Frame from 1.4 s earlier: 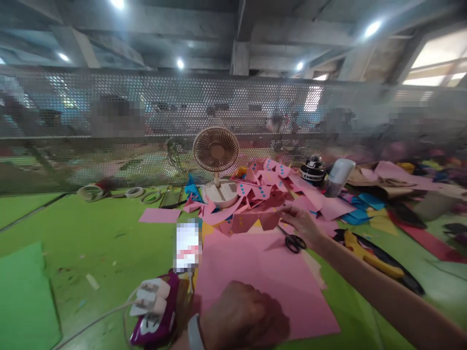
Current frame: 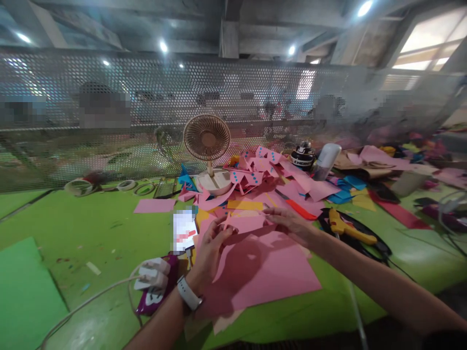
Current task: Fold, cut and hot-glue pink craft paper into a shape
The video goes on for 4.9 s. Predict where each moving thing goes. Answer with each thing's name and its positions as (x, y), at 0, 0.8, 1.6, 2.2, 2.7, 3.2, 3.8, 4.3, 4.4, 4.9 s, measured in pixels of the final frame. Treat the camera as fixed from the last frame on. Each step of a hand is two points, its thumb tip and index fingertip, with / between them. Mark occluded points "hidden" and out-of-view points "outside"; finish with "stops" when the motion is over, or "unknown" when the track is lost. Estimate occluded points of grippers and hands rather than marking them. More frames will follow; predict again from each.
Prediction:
small folded pink paper piece: (246, 223) (247, 223) (260, 160) (255, 167) (253, 158) (258, 165) stops
left hand: (232, 229)/(227, 218) (216, 220)/(216, 221) (219, 222)/(223, 220) (221, 223)/(224, 221) (222, 224)/(226, 222) (229, 225)/(230, 235) (237, 229)/(238, 251) (248, 234)/(248, 255) (251, 236)/(251, 256) (280, 330)/(277, 260)

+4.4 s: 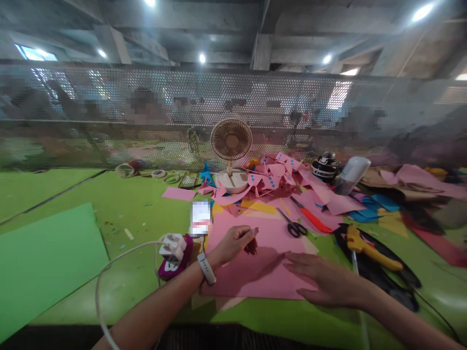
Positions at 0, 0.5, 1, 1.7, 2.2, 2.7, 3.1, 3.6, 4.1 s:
large pink paper sheet: (260, 256) (260, 256) (260, 256) (260, 250) (252, 248) (250, 244) (248, 240) (250, 239) (245, 242)
black-handled scissors: (293, 227) (293, 227) (301, 215) stops
left hand: (260, 229)/(257, 248) (275, 318)/(282, 257) (276, 317)/(277, 269) (259, 269)/(258, 281) (242, 260)/(239, 271) (240, 256)/(237, 259) (270, 288)/(271, 248) (264, 290)/(265, 250) (245, 278)/(262, 260)
right hand: (304, 296)/(283, 267) (300, 288)/(281, 256) (301, 245)/(296, 227) (303, 254)/(306, 262) (286, 277)/(274, 240) (279, 272)/(268, 239) (280, 272)/(269, 239) (284, 274)/(272, 240) (286, 279)/(273, 242)

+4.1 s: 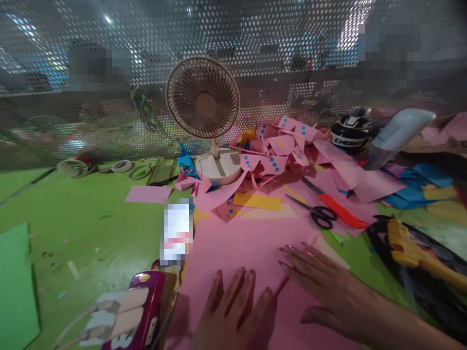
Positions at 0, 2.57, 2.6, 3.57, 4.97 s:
large pink paper sheet: (241, 267) (247, 260) (247, 261) (250, 267) (243, 277)
left hand: (245, 315)/(267, 294) (261, 328)/(270, 296) (260, 326)/(271, 296) (255, 319)/(268, 295) outside/(275, 314)
right hand: (304, 323)/(282, 268) (303, 300)/(307, 245) (303, 300)/(307, 245) (306, 300)/(307, 250) (306, 301)/(304, 252)

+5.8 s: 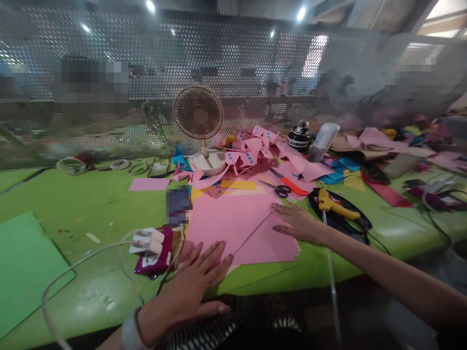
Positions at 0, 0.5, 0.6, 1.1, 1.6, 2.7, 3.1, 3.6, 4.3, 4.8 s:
large pink paper sheet: (226, 229) (218, 233) (217, 234) (218, 235) (227, 227) (226, 232) (225, 229) (239, 205) (244, 184) (247, 229)
right hand: (274, 228)/(271, 207) (229, 222)/(226, 201) (199, 224)/(197, 202) (207, 222)/(204, 199) (243, 284)/(230, 245) (264, 219)/(263, 206) (255, 218)/(253, 199) (269, 202)/(272, 204) (277, 191)/(273, 188) (272, 234)/(261, 227)

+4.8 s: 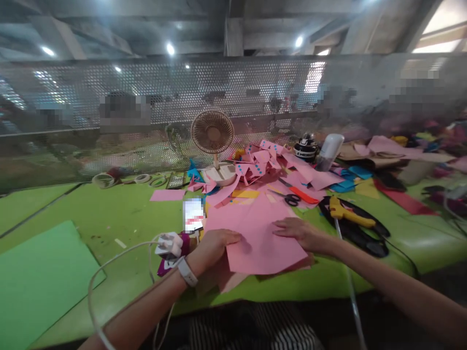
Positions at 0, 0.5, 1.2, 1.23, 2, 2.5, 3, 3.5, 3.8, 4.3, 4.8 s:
large pink paper sheet: (260, 235) (258, 235) (253, 224) (253, 224) (251, 220) (251, 221) (250, 220) (253, 222) (254, 224) (250, 229) (251, 229)
left hand: (232, 240)/(245, 242) (235, 265)/(246, 254) (237, 232)/(227, 240) (237, 232)/(227, 240) (271, 265)/(264, 234) (267, 256)/(254, 227) (269, 264)/(261, 234) (272, 266)/(262, 235) (271, 266)/(262, 236) (283, 286)/(273, 242) (281, 283)/(268, 240)
right hand: (285, 241)/(274, 234) (290, 252)/(272, 235) (273, 220)/(289, 226) (273, 220)/(289, 226) (275, 220)/(287, 225) (277, 217)/(289, 225) (276, 218)/(285, 223) (281, 212)/(284, 212) (278, 254)/(266, 227) (280, 257)/(268, 231) (280, 256)/(268, 231)

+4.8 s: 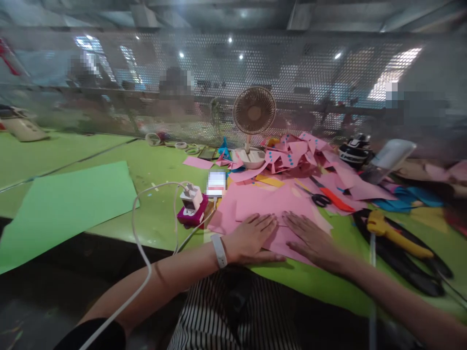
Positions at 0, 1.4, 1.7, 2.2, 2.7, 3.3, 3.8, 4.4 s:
large pink paper sheet: (266, 208) (273, 204) (273, 203) (270, 204) (273, 203) (266, 198) (271, 188) (265, 187)
stack of pink paper sheets: (282, 240) (282, 240) (282, 240) (282, 240) (282, 240) (273, 227) (277, 213) (278, 217)
left hand: (285, 263)/(281, 223) (264, 250)/(264, 218) (249, 245)/(255, 214) (249, 246)/(256, 213) (262, 245)/(272, 215) (264, 255)/(275, 216) (276, 223)/(275, 196) (277, 217)/(274, 195)
right hand: (289, 244)/(283, 217) (293, 251)/(293, 216) (299, 252)/(293, 216) (296, 252)/(291, 218) (294, 251)/(289, 216) (285, 255)/(277, 216) (283, 225)/(278, 200) (271, 209)/(271, 192)

